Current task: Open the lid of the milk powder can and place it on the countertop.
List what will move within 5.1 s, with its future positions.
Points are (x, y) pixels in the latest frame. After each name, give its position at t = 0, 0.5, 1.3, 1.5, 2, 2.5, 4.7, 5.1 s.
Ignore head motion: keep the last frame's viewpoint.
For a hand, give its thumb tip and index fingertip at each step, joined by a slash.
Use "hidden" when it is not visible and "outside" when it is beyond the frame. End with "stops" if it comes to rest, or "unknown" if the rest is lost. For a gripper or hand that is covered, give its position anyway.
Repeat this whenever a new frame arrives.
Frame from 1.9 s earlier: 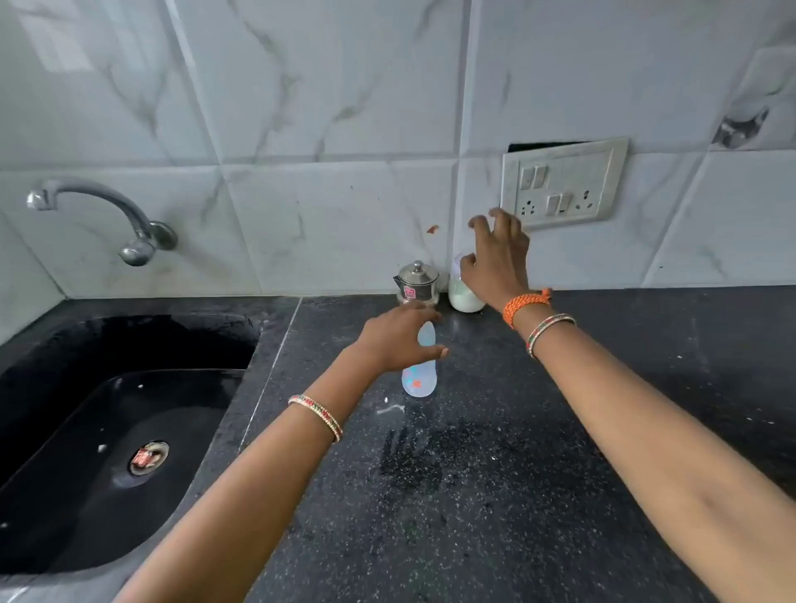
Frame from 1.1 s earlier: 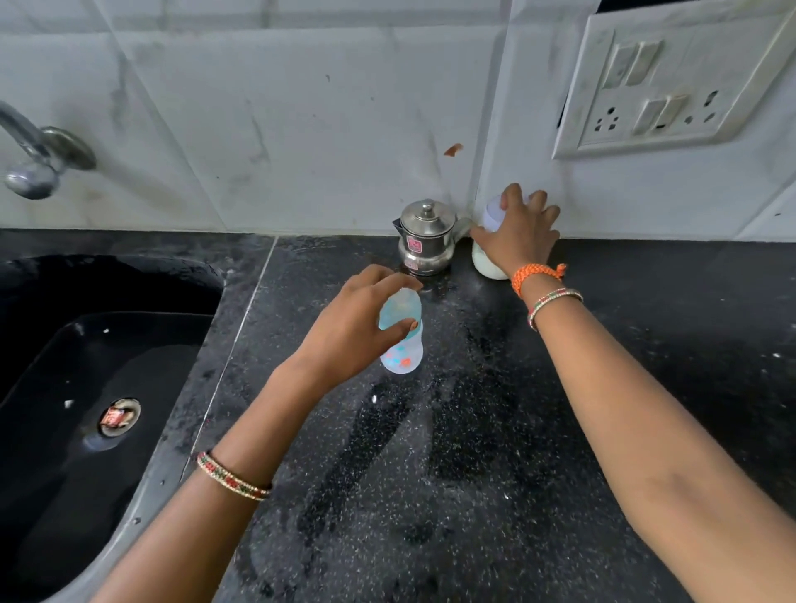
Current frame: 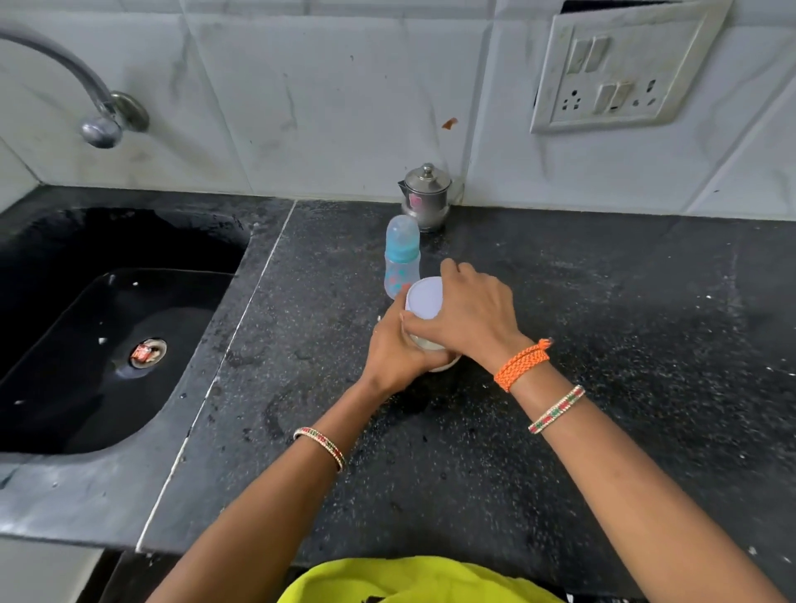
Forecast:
clear jar of milk powder: (433, 346) (436, 363) (436, 360) (436, 360) (433, 344) (435, 356) (441, 342) (440, 341)
left hand: (455, 352)/(433, 291) (458, 354)/(430, 301) (460, 342)/(438, 297) (454, 332)/(436, 296) (448, 350)/(423, 302) (455, 350)/(425, 297) (451, 357)/(424, 293) (447, 361)/(424, 298)
right hand: (400, 311)/(443, 276) (404, 293)/(449, 277) (403, 295)/(434, 273) (402, 296)/(435, 278) (396, 309)/(419, 279) (396, 307)/(433, 284) unknown

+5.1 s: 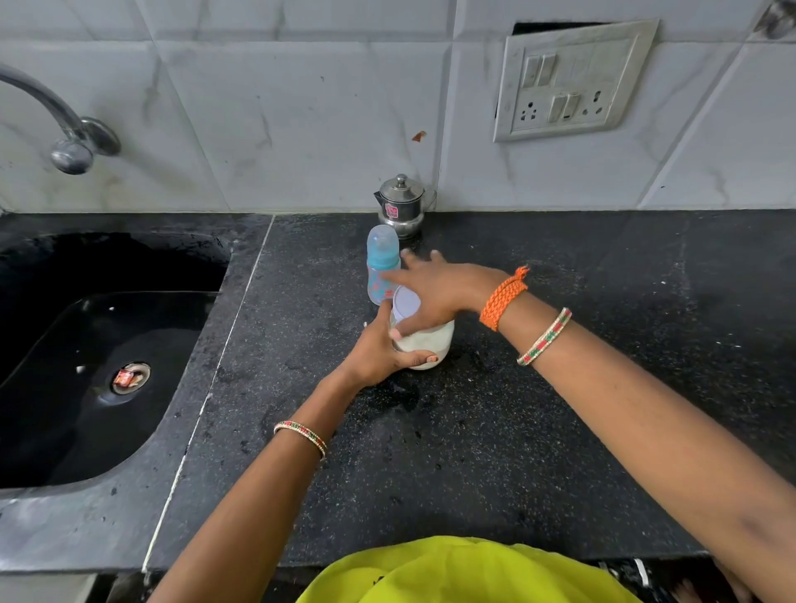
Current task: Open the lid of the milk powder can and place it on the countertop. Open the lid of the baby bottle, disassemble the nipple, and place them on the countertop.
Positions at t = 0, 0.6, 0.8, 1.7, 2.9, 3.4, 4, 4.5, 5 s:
clear jar of milk powder: (425, 338) (457, 303) (473, 281) (461, 284) stops
round lavender jar lid: (414, 303) (446, 277) (463, 258) (442, 348) (445, 361) stops
translucent baby bottle: (381, 283) (381, 283) (381, 283) (381, 283) (351, 345) (330, 341) (340, 335) (349, 321) (357, 364)
clear dome bottle cap: (383, 240) (383, 240) (383, 240) (383, 240) (370, 288) (367, 259) (381, 292) hidden hidden
bottle nipple with turquoise ring: (383, 256) (383, 256) (383, 256) (383, 256) (357, 309) (334, 297) (340, 294) (358, 276) (364, 302)
left hand: (433, 357)/(406, 300) (459, 342)/(436, 287) (476, 324)/(450, 271) (362, 347)/(376, 336) (381, 331)/(381, 317) (359, 318)/(344, 302) (363, 322)/(339, 298) (377, 319)/(361, 310) (379, 362)/(401, 349)
right hand: (395, 332)/(387, 275) (430, 302)/(443, 268) (452, 286)/(458, 250) (432, 383)/(434, 363) (354, 313)/(346, 299) (358, 273)/(369, 242) (374, 268)/(372, 257) (324, 284)/(360, 286) (338, 308)/(374, 306)

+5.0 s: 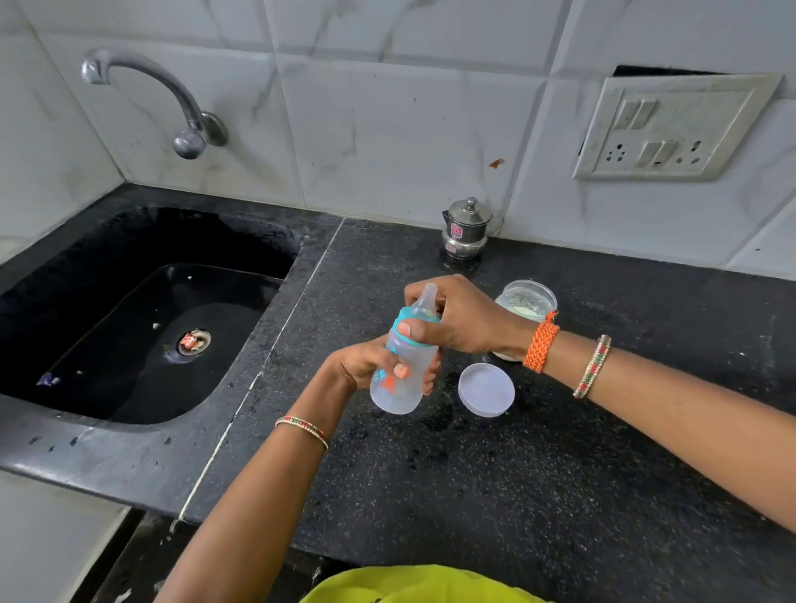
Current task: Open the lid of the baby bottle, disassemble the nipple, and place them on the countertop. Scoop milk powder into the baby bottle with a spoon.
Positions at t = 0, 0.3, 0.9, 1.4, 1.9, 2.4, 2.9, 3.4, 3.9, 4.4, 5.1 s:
translucent baby bottle: (402, 374) (430, 320) (432, 357) (430, 357) (432, 321) (423, 325) (421, 340) (400, 360) (385, 338) stops
bottle nipple with turquoise ring: (419, 317) (437, 285) (455, 289) (452, 301) (438, 267) (427, 275) (432, 292) (431, 308) (432, 351) (440, 353) (440, 353)
left hand: (424, 377)/(446, 369) (461, 327)/(432, 313) (455, 356)/(481, 354) (458, 368)/(472, 339) (458, 318)/(452, 294) (446, 322)/(438, 297) (454, 338)/(413, 309) (415, 355)/(422, 343) (396, 356)/(385, 321) (390, 306)/(371, 274) (486, 314)/(485, 287)
right hand: (396, 319)/(427, 323) (414, 285)/(439, 308) (429, 272)/(449, 293) (465, 324)/(442, 269) (426, 280)/(437, 275) (411, 288)/(442, 263) (406, 299)/(423, 263) (418, 315)/(427, 271) (415, 354)/(429, 346) (488, 284)/(483, 280) (535, 316)/(543, 290)

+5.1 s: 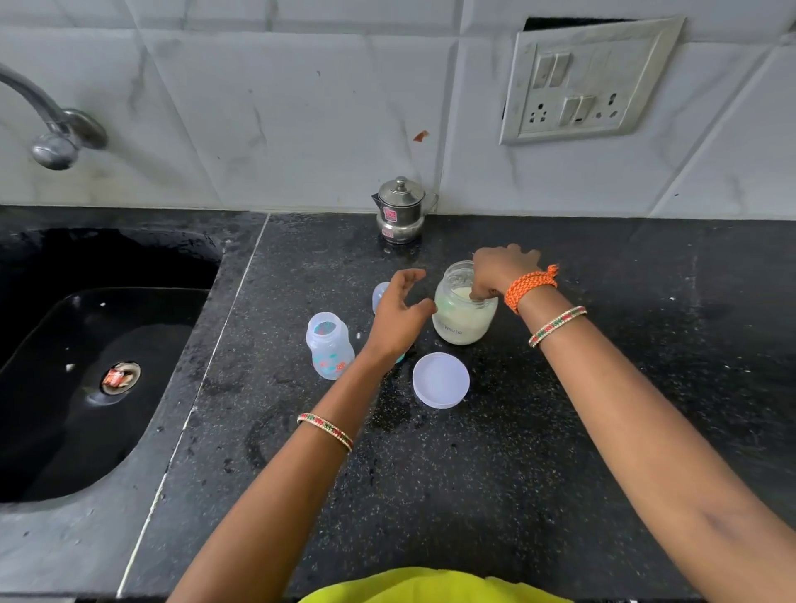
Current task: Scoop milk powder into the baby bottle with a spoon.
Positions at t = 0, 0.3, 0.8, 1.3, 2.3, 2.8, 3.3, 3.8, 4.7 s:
small mint measuring scoop: hidden hidden hidden (471, 294) (479, 279) (409, 274) (331, 311) (327, 331) (326, 333)
left hand: (429, 304)/(425, 274) (433, 313)/(427, 279) (426, 315)/(419, 280) (427, 322)/(424, 291) (409, 321)/(405, 291) (315, 315)/(313, 283) (313, 370)/(286, 330) (357, 355)/(329, 327) (353, 361)/(329, 335)
right hand: (479, 297)/(485, 267) (483, 294)/(483, 270) (475, 288)/(478, 267) (494, 277)/(493, 270) (503, 268)/(516, 273) (441, 269)/(447, 280) (358, 288)/(360, 298) (357, 325)/(353, 324) (353, 334)/(339, 329)

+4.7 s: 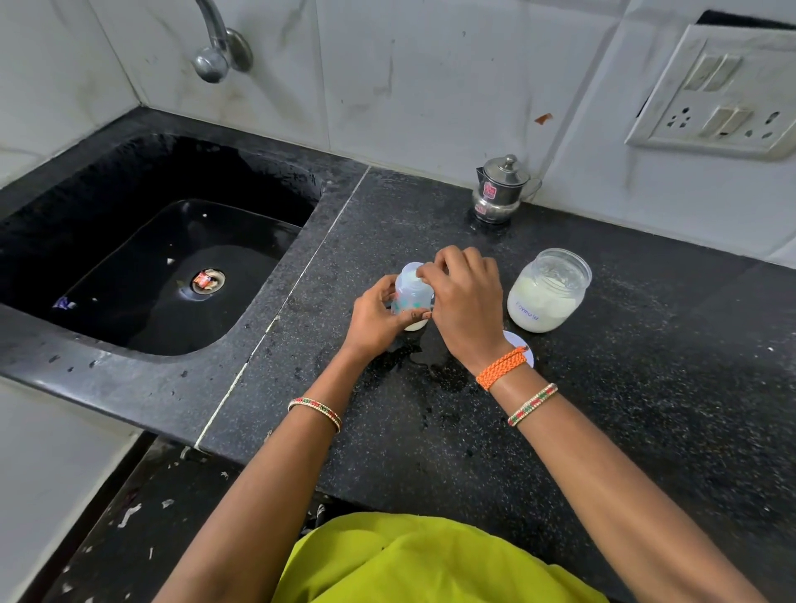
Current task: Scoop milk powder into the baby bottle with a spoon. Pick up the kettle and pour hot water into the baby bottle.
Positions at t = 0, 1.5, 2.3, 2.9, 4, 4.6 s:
small mint measuring scoop: (419, 279) (563, 260) (550, 272) (561, 283) stops
small steel kettle: (500, 190) (500, 190) (500, 190) (500, 190) (490, 243) (473, 253)
left hand: (428, 315)/(412, 286) (368, 266)/(372, 236) (506, 279)/(521, 254) (475, 167)/(483, 150) (430, 329)/(397, 292) (432, 307)/(415, 276)
right hand: (441, 287)/(430, 278) (603, 260)/(608, 259) (561, 268)/(563, 266) (510, 193)/(537, 178) (522, 222)/(545, 221) (498, 234)/(510, 231)

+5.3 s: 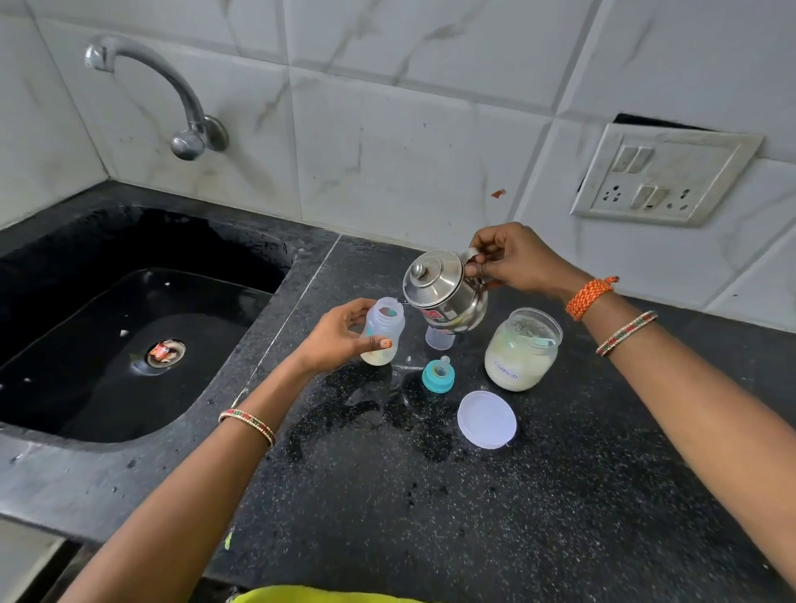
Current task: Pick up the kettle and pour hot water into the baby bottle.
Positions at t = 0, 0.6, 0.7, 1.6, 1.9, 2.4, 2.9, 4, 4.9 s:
translucent baby bottle: (382, 332) (385, 339) (386, 339) (383, 343) (382, 346) (383, 348) (384, 348) (382, 268) (384, 274)
small steel kettle: (445, 291) (451, 288) (451, 288) (449, 286) (447, 288) (444, 282) (447, 283) (461, 208) (469, 183)
left hand: (390, 347)/(386, 312) (399, 353)/(389, 317) (394, 355)/(388, 318) (392, 355)/(385, 321) (395, 358)/(385, 323) (392, 364)/(384, 327) (392, 366)/(382, 334) (384, 264)/(399, 250) (384, 274)/(398, 254)
right hand: (467, 273)/(478, 268) (472, 269)/(482, 265) (473, 270)/(480, 264) (471, 267)/(479, 263) (467, 267)/(476, 264) (464, 263)/(474, 258) (467, 264)/(476, 260) (487, 176)/(505, 172) (495, 147)/(507, 142)

